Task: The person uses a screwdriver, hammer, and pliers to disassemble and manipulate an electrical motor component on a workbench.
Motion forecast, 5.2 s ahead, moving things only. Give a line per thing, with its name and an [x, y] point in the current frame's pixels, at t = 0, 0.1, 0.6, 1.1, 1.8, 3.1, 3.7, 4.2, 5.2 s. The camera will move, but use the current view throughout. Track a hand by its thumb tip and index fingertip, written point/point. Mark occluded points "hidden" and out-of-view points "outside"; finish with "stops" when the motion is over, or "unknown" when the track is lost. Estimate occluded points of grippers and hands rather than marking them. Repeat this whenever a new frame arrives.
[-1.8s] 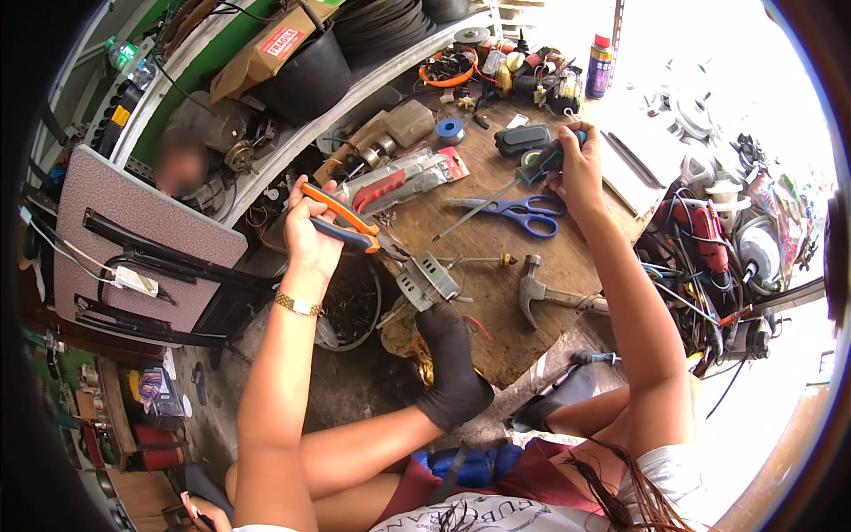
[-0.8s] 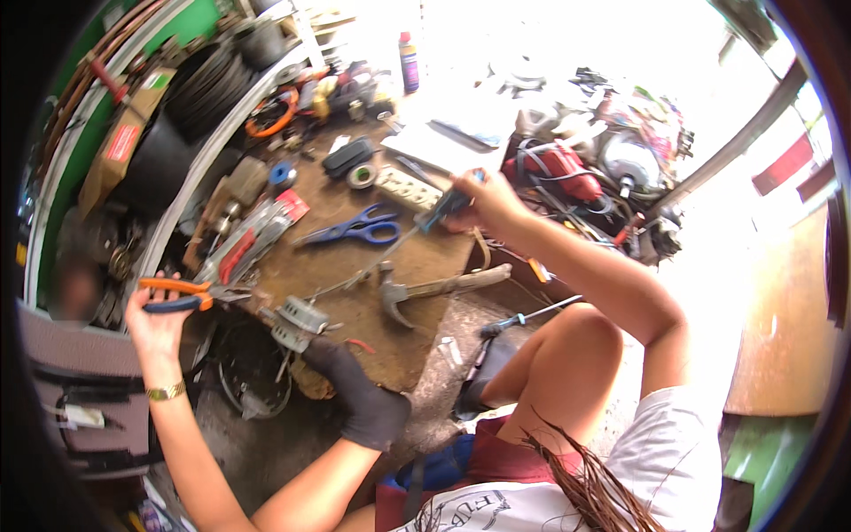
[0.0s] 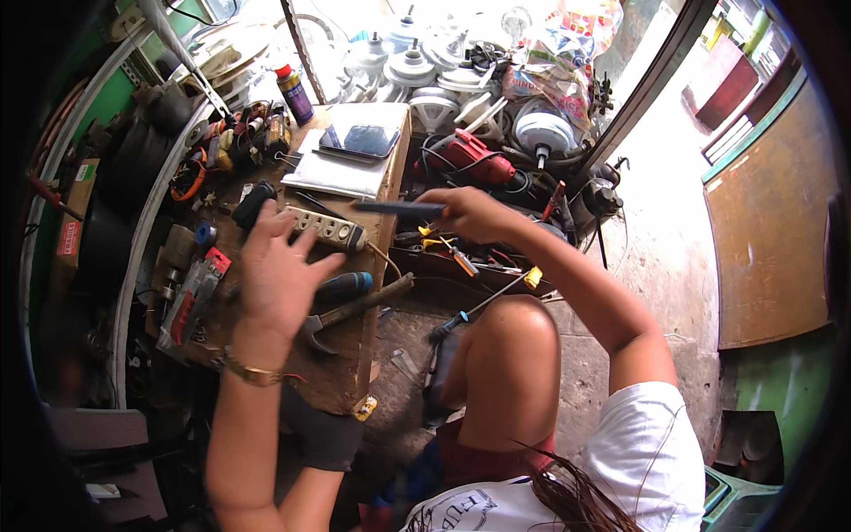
orange and dark blue pliers: [410, 210] [453, 197] [455, 240] [455, 240] [455, 240] [455, 240] hidden hidden hidden
metal T-handle socket wrench: hidden hidden hidden hidden hidden [565, 209] [130, 275] [130, 332] [207, 427]
left hand: [275, 219]/[288, 200] [248, 224]/[257, 201] [217, 271]/[227, 243] [166, 309]/[174, 280] [156, 326]/[161, 299] [202, 335]/[197, 301] [102, 239]/[133, 219] [151, 376]/[162, 357] [143, 436]/[155, 436]
right hand: [438, 231]/[418, 211] [476, 220]/[462, 202] [517, 206]/[516, 192] [554, 189]/[553, 188] [529, 248]/[538, 238] [575, 162]/[572, 172] [56, 168]/[79, 168] [177, 326]/[167, 312] [262, 371]/[222, 345]

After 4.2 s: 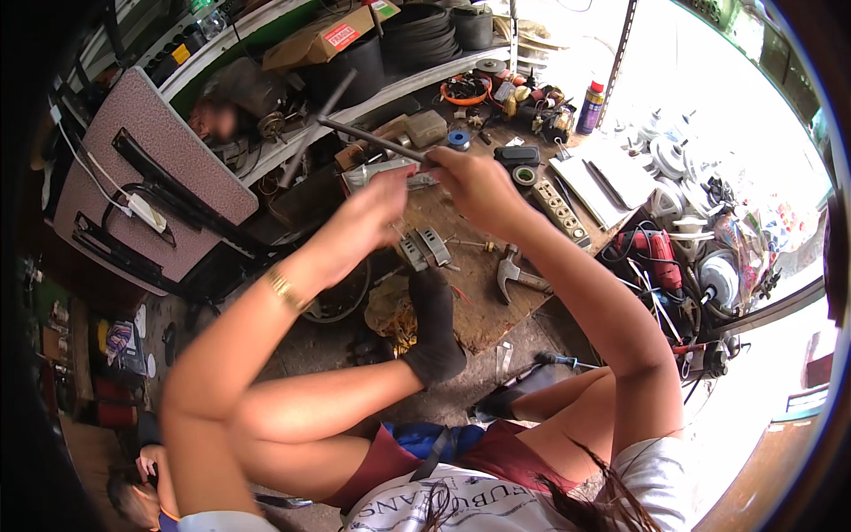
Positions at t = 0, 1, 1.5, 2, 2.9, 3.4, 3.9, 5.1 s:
long screwdriver with blue and black handle: [530, 253] [530, 253] [530, 253] [530, 253] [530, 253] [520, 245] [498, 218] [470, 210]
metal T-handle socket wrench: [383, 144] [339, 264] [331, 254] [315, 260] [330, 261] [335, 268] [335, 273] [331, 282]
left hand: [382, 188]/[398, 186] [270, 218]/[278, 228] [255, 220]/[265, 230] [247, 256]/[257, 264] [269, 258]/[273, 264] [284, 276]/[286, 278] [289, 280]/[287, 282] [278, 286]/[275, 286]
right hand: [437, 180]/[432, 163] [431, 268]/[414, 223] [423, 274]/[414, 232] [466, 250]/[464, 234] [539, 250]/[537, 242] [541, 269]/[543, 250] [518, 209]/[527, 210] [485, 188]/[511, 201]

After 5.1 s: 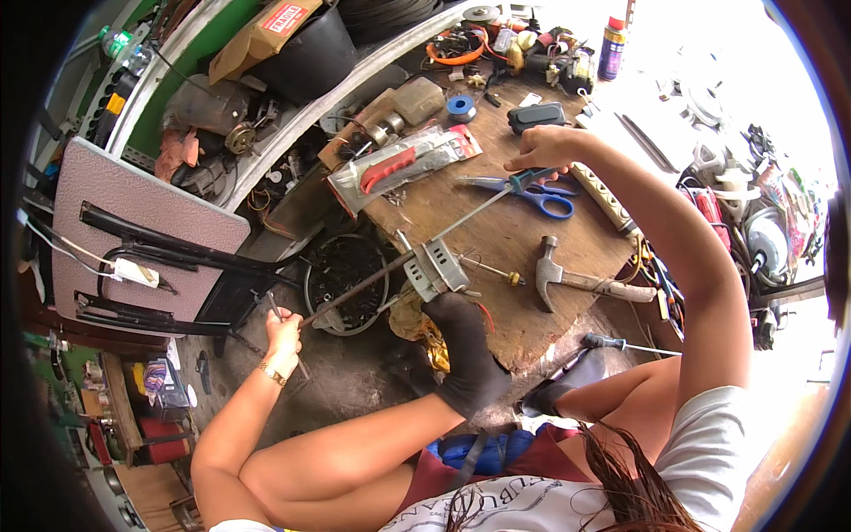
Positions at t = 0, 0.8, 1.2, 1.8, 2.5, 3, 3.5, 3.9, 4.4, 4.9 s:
left hand: [295, 309]/[292, 309] [310, 312]/[308, 305] [314, 315]/[310, 318] [311, 315]/[306, 316] [315, 316]/[305, 322] stops
right hand: [512, 167]/[544, 177] [528, 204]/[520, 177] [521, 196]/[508, 179] [521, 170]/[506, 156] [526, 144]/[532, 143] [549, 108]/[545, 113] [573, 128]/[548, 120] [563, 136]/[550, 134] [570, 129]/[554, 128] [570, 118]/[550, 118]

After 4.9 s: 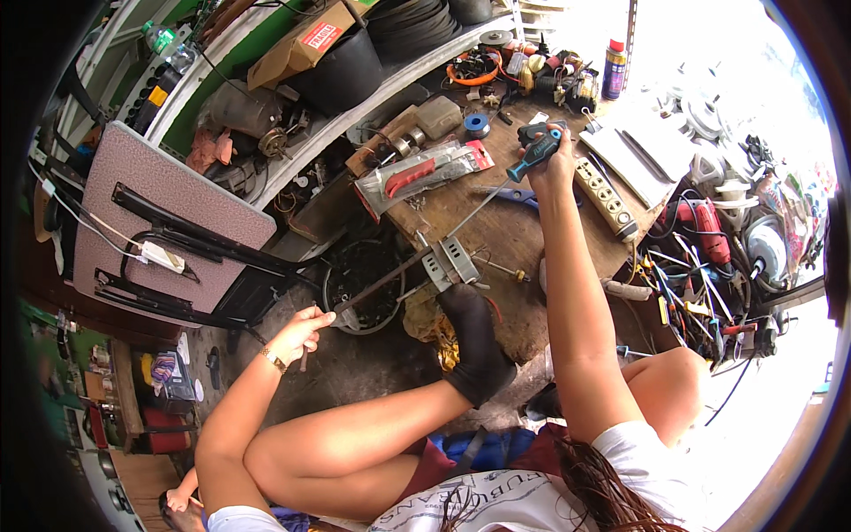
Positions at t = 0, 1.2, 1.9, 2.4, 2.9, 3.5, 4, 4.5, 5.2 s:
long screwdriver with blue and black handle: [504, 185] [506, 189] [511, 199] [512, 196] [515, 203] [508, 201] [504, 206] stops
metal T-handle socket wrench: [372, 287] [373, 285] [373, 285] [373, 285] [374, 284] [373, 285] [372, 283] [320, 304] [418, 219]
left hand: [332, 313]/[320, 321] [330, 312]/[317, 317] [331, 309]/[319, 316] [331, 311]/[318, 318] [330, 310]/[317, 317] [330, 309]/[318, 316] [332, 307]/[321, 314] [285, 287]/[280, 289] [435, 247]/[431, 245]
right hand: [571, 132]/[552, 132] [565, 131]/[550, 143] [556, 153]/[556, 164] [554, 153]/[553, 162] [551, 172]/[555, 180] [542, 194]/[536, 173] [531, 206]/[526, 192] [516, 203]/[516, 198] [504, 203]/[506, 208]

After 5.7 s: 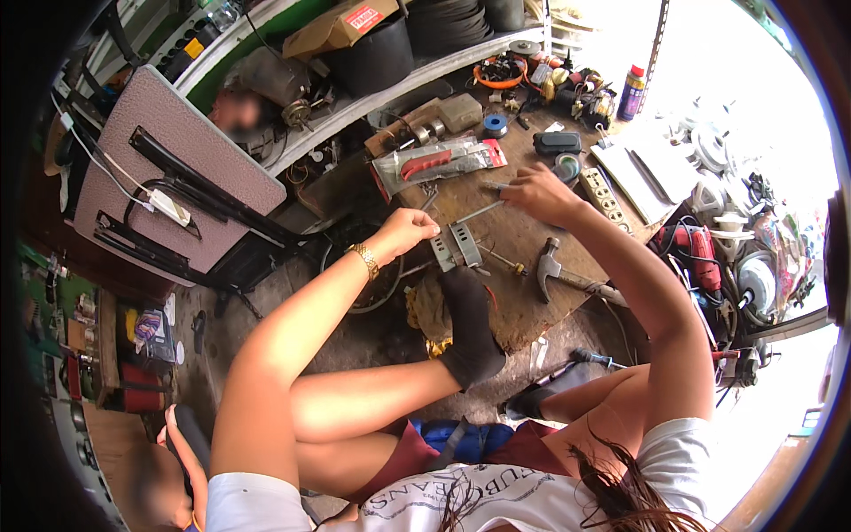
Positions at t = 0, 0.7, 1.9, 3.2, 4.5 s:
long screwdriver with blue and black handle: [503, 201] [504, 239] [461, 209] [299, 247] [380, 237]
metal T-handle socket wrench: [423, 207] [386, 213] [355, 216] [282, 144] [457, 102]
small silver electric motor: [455, 247] [449, 258] [433, 226] stops
left hand: [438, 233]/[433, 237] [389, 236]/[398, 221] [365, 240]/[367, 223] [283, 130]/[310, 154] [360, 276]/[365, 264]
right hand: [508, 207]/[509, 201] [438, 264]/[458, 231] [447, 216]/[418, 225] [314, 135]/[325, 157] [518, 96]/[512, 101]

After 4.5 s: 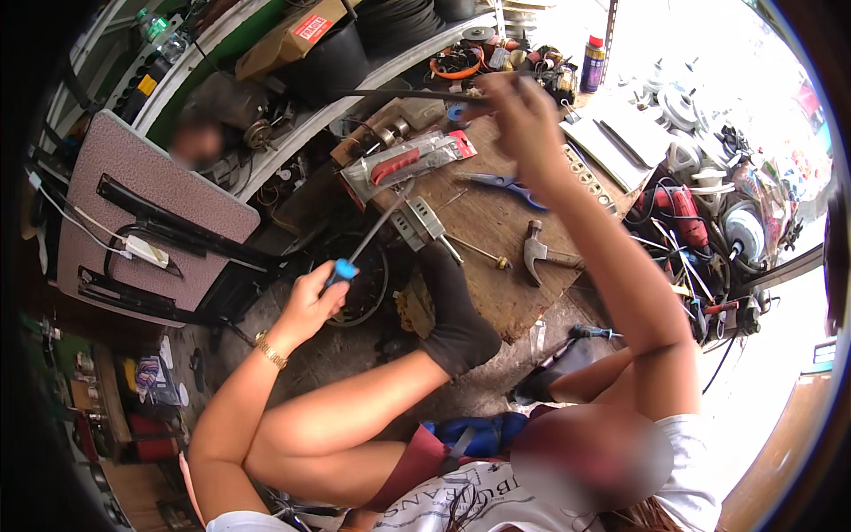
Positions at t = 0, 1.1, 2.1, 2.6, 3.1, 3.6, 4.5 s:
long screwdriver with blue and black handle: [363, 245] [366, 273] [355, 272] stops
metal T-handle socket wrench: [423, 94] [563, 122] [408, 177] [453, 156] [540, 139] stops
left hand: [349, 288]/[351, 275] [342, 304]/[342, 274] [337, 298]/[334, 273] [339, 302]/[337, 275] stops
right hand: [487, 80]/[480, 86] [644, 108]/[632, 129] [422, 190]/[416, 196] [520, 134]/[504, 155] [631, 126]/[615, 149] stops

